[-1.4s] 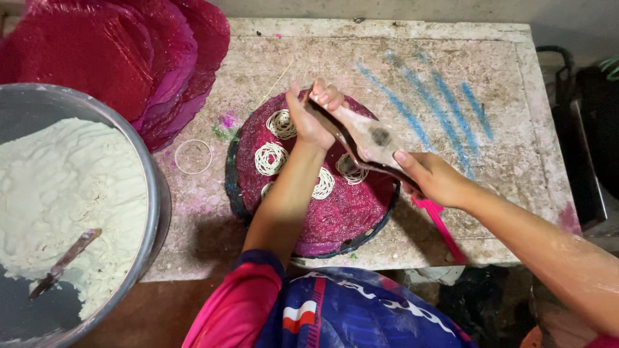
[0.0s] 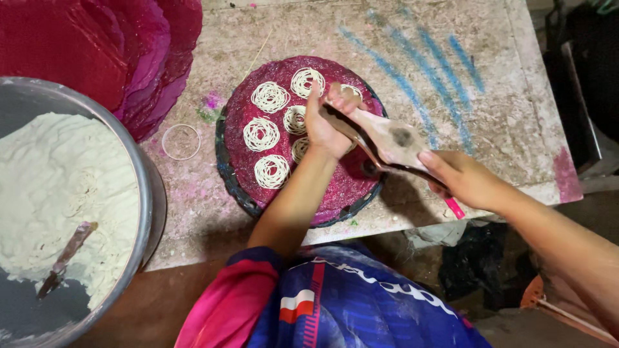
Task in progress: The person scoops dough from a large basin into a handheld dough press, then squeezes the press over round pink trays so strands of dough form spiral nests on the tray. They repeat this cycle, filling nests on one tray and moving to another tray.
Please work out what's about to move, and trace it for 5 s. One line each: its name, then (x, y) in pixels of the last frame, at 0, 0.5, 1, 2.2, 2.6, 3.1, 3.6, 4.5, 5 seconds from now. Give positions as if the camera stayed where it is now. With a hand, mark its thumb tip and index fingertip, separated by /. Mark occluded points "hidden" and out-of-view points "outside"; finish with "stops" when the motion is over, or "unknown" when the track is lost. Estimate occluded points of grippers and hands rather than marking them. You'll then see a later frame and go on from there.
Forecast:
wooden dough press: (395, 141) (390, 135) (397, 129) outside outside outside outside outside outside
left hand: (314, 79)/(330, 100) (315, 82)/(327, 100) (325, 80)/(343, 88) outside outside (3, 287)/outside outside outside outside
right hand: (425, 155)/(428, 181) (414, 152)/(418, 164) (425, 145)/(427, 144) (270, 312)/(261, 247) (155, 288)/(144, 259) outside outside (59, 232)/(47, 236) (93, 239)/(87, 258)

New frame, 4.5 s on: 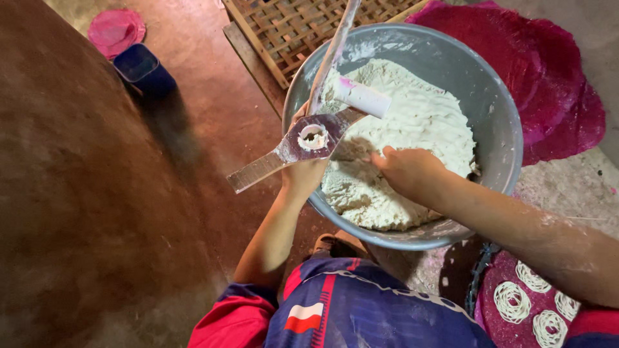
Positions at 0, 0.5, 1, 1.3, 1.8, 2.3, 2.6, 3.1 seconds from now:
wooden dough press: (313, 136) (315, 133) (343, 141) (363, 149) (346, 123) (366, 114) (376, 152) (364, 150)
narrow dough spatula: hidden hidden (456, 170) (434, 170) (403, 170) (423, 174) (416, 166) hidden
lump of white dough: hidden hidden (391, 152) (394, 153) (376, 134) (388, 140) (397, 159) (391, 161)
left hand: (336, 136)/(318, 107) (334, 135)/(318, 106) (367, 150)/(358, 114) (401, 177)/(389, 139) (365, 131)/(366, 101) (370, 128)/(370, 89) (401, 173)/(404, 143) (386, 173)/(391, 132)
right hand: (388, 170)/(373, 159) (386, 192)/(362, 191) (486, 182)/(460, 169) (439, 176)/(429, 163) (419, 200)/(415, 167) (437, 183)/(427, 164) (437, 184)/(429, 172) (428, 192)/(426, 178)

